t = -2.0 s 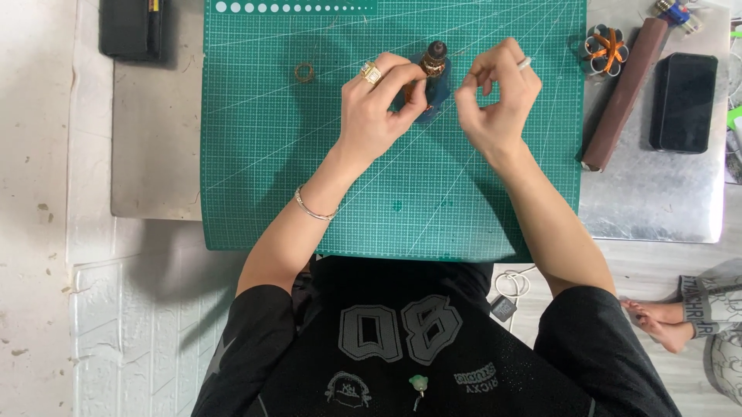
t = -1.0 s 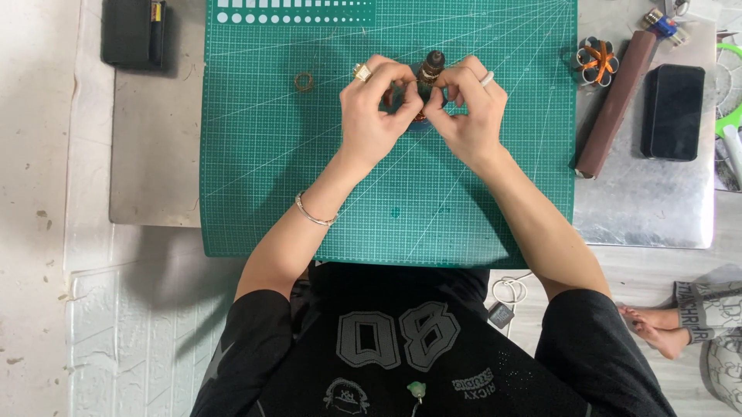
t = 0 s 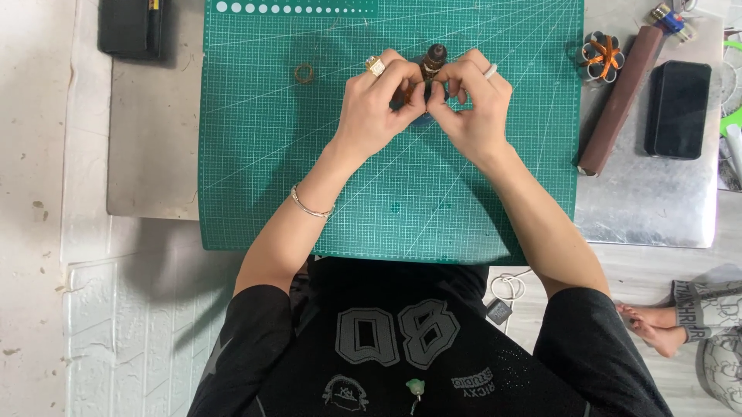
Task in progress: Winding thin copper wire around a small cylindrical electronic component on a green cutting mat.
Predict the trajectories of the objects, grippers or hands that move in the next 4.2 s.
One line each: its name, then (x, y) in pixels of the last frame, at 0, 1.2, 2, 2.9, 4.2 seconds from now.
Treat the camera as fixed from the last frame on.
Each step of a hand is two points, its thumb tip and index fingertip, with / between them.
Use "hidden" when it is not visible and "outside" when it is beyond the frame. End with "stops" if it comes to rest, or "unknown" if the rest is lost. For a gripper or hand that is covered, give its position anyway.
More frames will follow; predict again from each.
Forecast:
right hand: (436, 79)/(440, 89) (434, 81)/(437, 80) (442, 80)/(442, 89) (451, 80)/(448, 82) (451, 81)/(443, 90)

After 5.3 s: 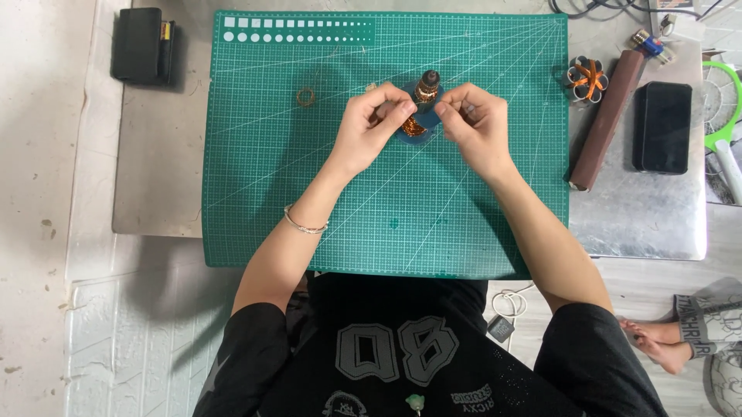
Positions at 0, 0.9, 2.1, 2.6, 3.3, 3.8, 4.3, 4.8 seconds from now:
left hand: (411, 107)/(417, 112) (414, 110)/(424, 105) (419, 110)/(425, 106) (414, 105)/(418, 104) (415, 106)/(414, 112) (422, 105)/(423, 102) (421, 100)/(423, 98) (413, 103)/(413, 103)

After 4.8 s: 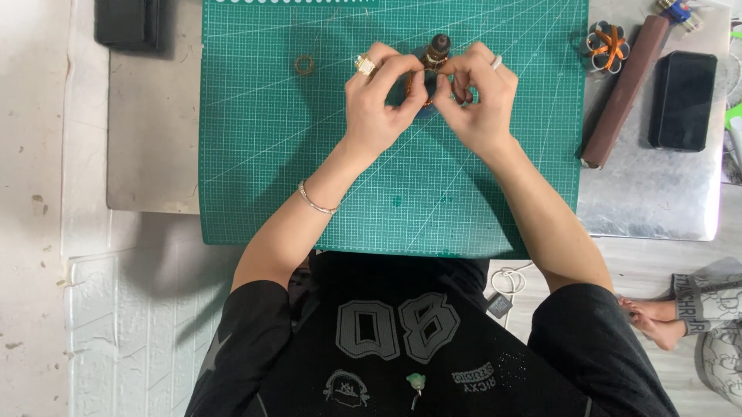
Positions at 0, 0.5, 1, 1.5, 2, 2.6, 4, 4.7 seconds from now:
left hand: (420, 71)/(419, 71) (427, 73)/(425, 68) (424, 69)/(421, 71) (416, 71)/(414, 68) (420, 76)/(424, 81) (417, 70)/(421, 81) (412, 62)/(418, 76) (420, 72)/(419, 86)
right hand: (442, 71)/(444, 81) (435, 73)/(440, 71) (444, 72)/(444, 78) (446, 79)/(448, 79) (444, 78)/(443, 85) (448, 75)/(446, 84) (457, 69)/(448, 76) (449, 68)/(448, 79)

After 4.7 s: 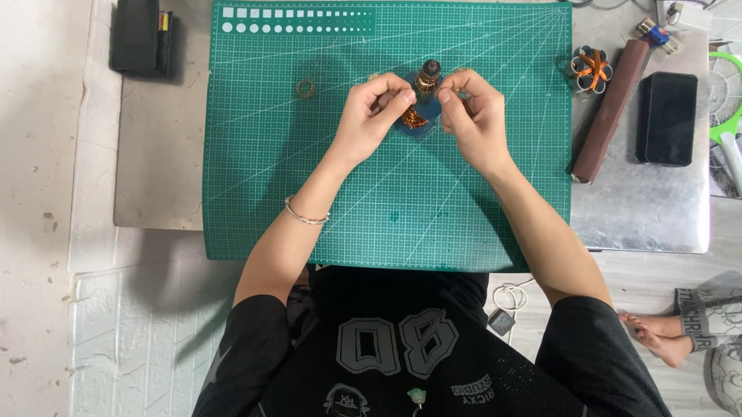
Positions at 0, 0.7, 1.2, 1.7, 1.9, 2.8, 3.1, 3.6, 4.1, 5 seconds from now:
left hand: (414, 94)/(413, 107) (413, 98)/(416, 97) (412, 97)/(415, 100) (421, 97)/(423, 102) (426, 100)/(427, 103) (419, 105)/(432, 98) (421, 104)/(429, 98) (422, 102)/(429, 100) (417, 97)/(424, 100) (421, 99)/(420, 97)
right hand: (441, 90)/(440, 100) (436, 98)/(435, 96) (438, 104)/(436, 105) (432, 102)/(427, 104) (427, 106)/(425, 107) (422, 100)/(414, 94) (421, 104)/(417, 103) (426, 95)/(432, 98) (436, 98)/(436, 103) (432, 96)/(433, 93)

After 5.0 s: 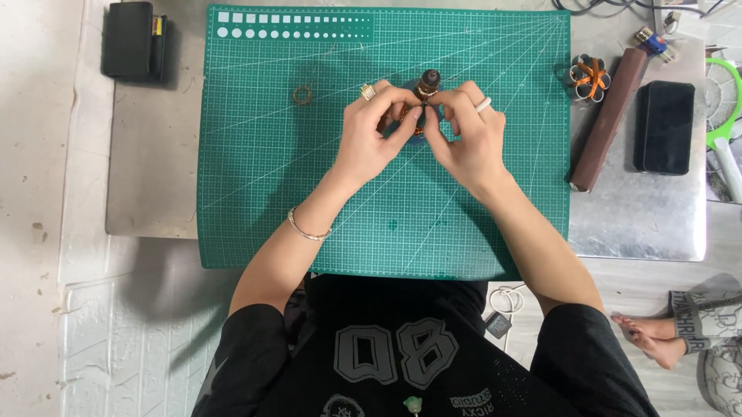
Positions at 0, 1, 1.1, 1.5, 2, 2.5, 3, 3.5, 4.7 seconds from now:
left hand: (419, 109)/(418, 107) (401, 103)/(402, 106) (401, 105)/(401, 110) (424, 107)/(420, 106) (417, 103)/(413, 105) (410, 102)/(407, 108) (426, 116)/(417, 100) (421, 104)/(422, 107) (414, 104)/(415, 106)
right hand: (430, 105)/(431, 103) (448, 106)/(448, 109) (447, 106)/(448, 109) (440, 106)/(441, 109) (434, 104)/(436, 108) (437, 106)/(438, 112) (445, 104)/(447, 110) (436, 106)/(437, 113) (440, 108)/(441, 116)

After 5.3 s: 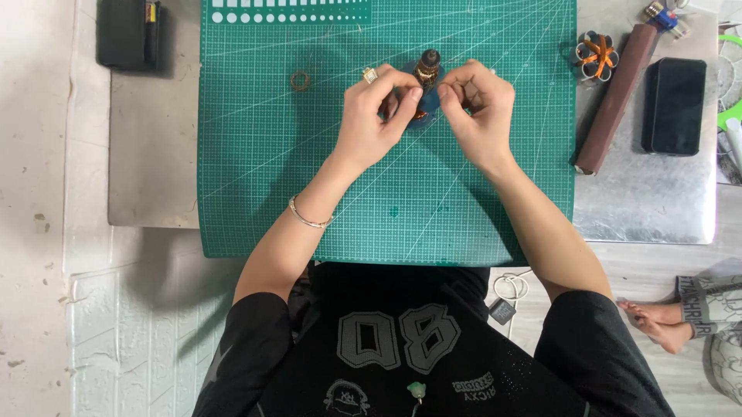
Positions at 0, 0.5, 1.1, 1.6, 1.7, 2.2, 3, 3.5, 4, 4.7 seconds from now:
left hand: (419, 90)/(420, 94) (415, 90)/(411, 100) (413, 92)/(414, 102) (397, 84)/(402, 103) (391, 78)/(400, 99) (417, 105)/(433, 91) (418, 98)/(431, 90) (418, 92)/(419, 98) (413, 90)/(416, 97) (421, 89)/(421, 89)
right hand: (440, 84)/(444, 94) (437, 87)/(441, 96) (431, 94)/(434, 105) (425, 105)/(427, 113) (439, 105)/(443, 116) (421, 96)/(413, 88) (418, 93)/(416, 92) (432, 87)/(438, 96) (436, 95)/(441, 102) (429, 85)/(433, 94)

